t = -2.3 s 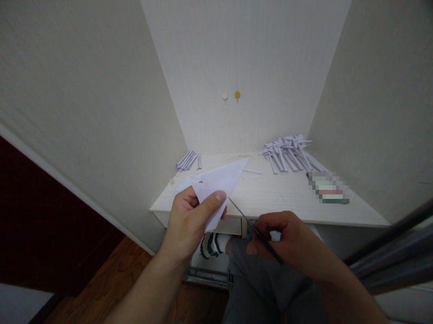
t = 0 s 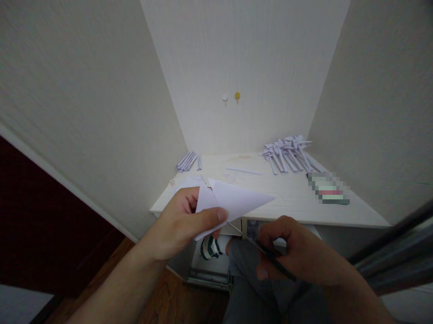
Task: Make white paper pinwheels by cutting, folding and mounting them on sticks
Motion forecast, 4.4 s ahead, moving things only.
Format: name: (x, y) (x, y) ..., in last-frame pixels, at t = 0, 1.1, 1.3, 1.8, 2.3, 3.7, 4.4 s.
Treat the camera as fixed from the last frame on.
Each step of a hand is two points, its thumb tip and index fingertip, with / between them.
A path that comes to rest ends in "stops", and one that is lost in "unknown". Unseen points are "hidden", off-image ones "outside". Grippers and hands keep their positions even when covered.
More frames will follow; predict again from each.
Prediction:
white pinwheel paper: (227, 202) (215, 197) (215, 204) (206, 215) (211, 214) (228, 222) (219, 220)
black-handled scissors: (257, 245) (261, 194) (256, 192) (259, 191) stops
left hand: (231, 213)/(225, 222) (223, 201)/(218, 200) (222, 209)/(218, 206) (200, 205)/(212, 216) (209, 205)/(216, 214) (230, 220)/(231, 219) (219, 216)/(220, 220)
right hand: (254, 277)/(273, 264) (262, 203)/(267, 207) (261, 199)/(265, 201) (262, 196)/(263, 191) (229, 192)/(232, 199) (232, 208)/(231, 204) (226, 204)/(224, 201)

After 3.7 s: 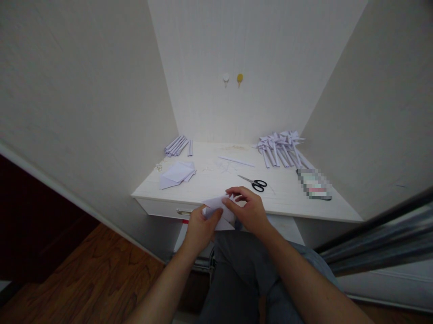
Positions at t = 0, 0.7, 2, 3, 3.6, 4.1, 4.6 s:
white pinwheel paper: (221, 212) (211, 209) (178, 188) (235, 196) (232, 198) (230, 207) (232, 213)
left hand: (223, 210)/(223, 209) (211, 205)/(211, 209) (177, 185)/(174, 197) (226, 174)/(227, 172) (231, 175)/(230, 181) (223, 184)/(227, 188) (225, 186)/(224, 189)
right hand: (226, 198)/(225, 194) (219, 193)/(217, 190) (203, 150)/(202, 151) (233, 180)/(235, 179) (230, 182)/(232, 181) (231, 185)/(230, 189) (229, 184)/(228, 191)

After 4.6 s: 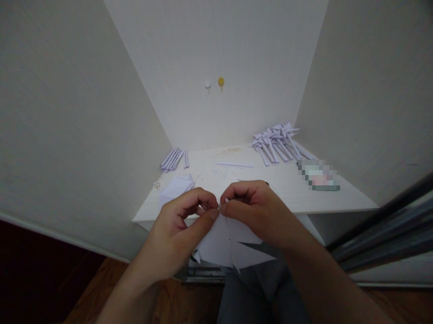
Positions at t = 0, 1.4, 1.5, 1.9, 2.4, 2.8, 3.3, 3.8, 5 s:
white pinwheel paper: (229, 240) (220, 230) (219, 236) (217, 256) (223, 239) (227, 220) (228, 226) (223, 219) (194, 219)
left hand: (217, 209)/(217, 212) (207, 212)/(202, 217) (204, 215)/(199, 219) (199, 219)/(195, 225) (194, 213)/(193, 214) (198, 224)/(184, 213) (193, 220)/(184, 218) (208, 219)/(210, 212) (184, 202)/(179, 201)
right hand: (221, 206)/(221, 214) (219, 205)/(222, 210) (216, 207)/(218, 214) (210, 220)/(216, 228) (221, 204)/(224, 211) (238, 176)/(239, 186) (235, 191)/(236, 191) (226, 194)/(226, 195) (230, 215)/(232, 224)

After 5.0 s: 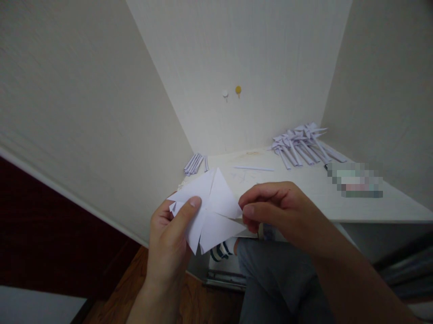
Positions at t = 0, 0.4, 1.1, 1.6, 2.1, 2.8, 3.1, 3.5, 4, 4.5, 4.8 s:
white pinwheel paper: (208, 210) (207, 209) (220, 230) (221, 215) (221, 212) (224, 226) (223, 229) (225, 231) (227, 237) (226, 244) (226, 246)
left hand: (201, 196)/(197, 196) (200, 195)/(196, 196) (208, 216)/(207, 219) (213, 211)/(214, 208) (210, 221)/(216, 214) (220, 198)/(223, 199) (218, 197)/(219, 200) (224, 198)/(225, 205) (225, 198)/(226, 207) (224, 199)/(224, 209) (224, 201)/(224, 210)
right hand: (237, 208)/(239, 217) (237, 211)/(237, 215) (229, 200)/(233, 203) (235, 209)/(231, 212) (238, 219)/(224, 229) (248, 207)/(241, 189) (237, 199)/(234, 198) (232, 200)/(229, 200) (231, 200)/(231, 200) (229, 202)/(231, 205) (229, 205)/(230, 207)

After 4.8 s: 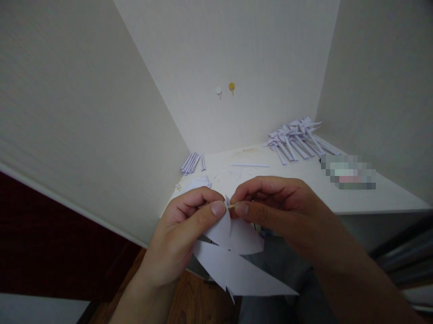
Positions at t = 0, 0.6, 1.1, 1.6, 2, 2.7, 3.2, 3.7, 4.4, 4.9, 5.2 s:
white pinwheel paper: (230, 249) (234, 254) (223, 256) (222, 249) (219, 247) (225, 233) (238, 211) (248, 196) (246, 205) (242, 211) (241, 214)
left hand: (226, 203)/(226, 212) (223, 208)/(223, 205) (223, 213)/(218, 208) (222, 213)/(220, 209) (222, 210)/(224, 211) (223, 202)/(228, 202) (241, 193)/(245, 191) (233, 188)/(230, 184) (242, 192)/(241, 192) (240, 196)/(238, 196) (237, 195)/(236, 198)
right hand: (231, 206)/(233, 209) (229, 209)/(226, 211) (231, 208)/(225, 214) (236, 209)/(229, 216) (234, 209)/(225, 214) (230, 201)/(227, 201) (245, 194)/(248, 191) (258, 181)/(261, 180) (249, 190)/(254, 189) (247, 194)/(251, 193) (245, 198)/(248, 197)

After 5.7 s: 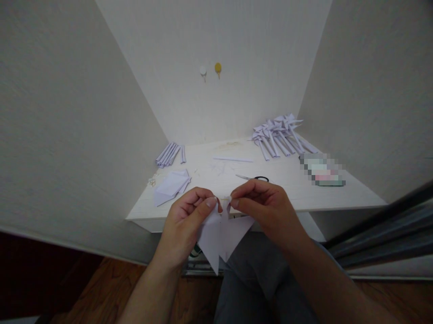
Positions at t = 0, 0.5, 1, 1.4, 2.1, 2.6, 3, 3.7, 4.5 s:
white pinwheel paper: (221, 234) (221, 240) (222, 252) (222, 256) (222, 252) (220, 247) (222, 250) (216, 254) (212, 239)
left hand: (218, 198)/(216, 205) (220, 204)/(219, 203) (224, 219)/(223, 212) (225, 216)/(224, 211) (225, 217)/(223, 213) (220, 212)/(212, 210) (222, 215)/(217, 213) (214, 211)/(212, 211) (208, 210)/(213, 209)
right hand: (230, 202)/(233, 201) (231, 209)/(236, 204) (233, 216)/(238, 208) (235, 218)/(240, 210) (230, 218)/(236, 211) (231, 218)/(236, 211) (229, 218)/(233, 210) (223, 219)/(228, 210) (221, 214)/(226, 211)

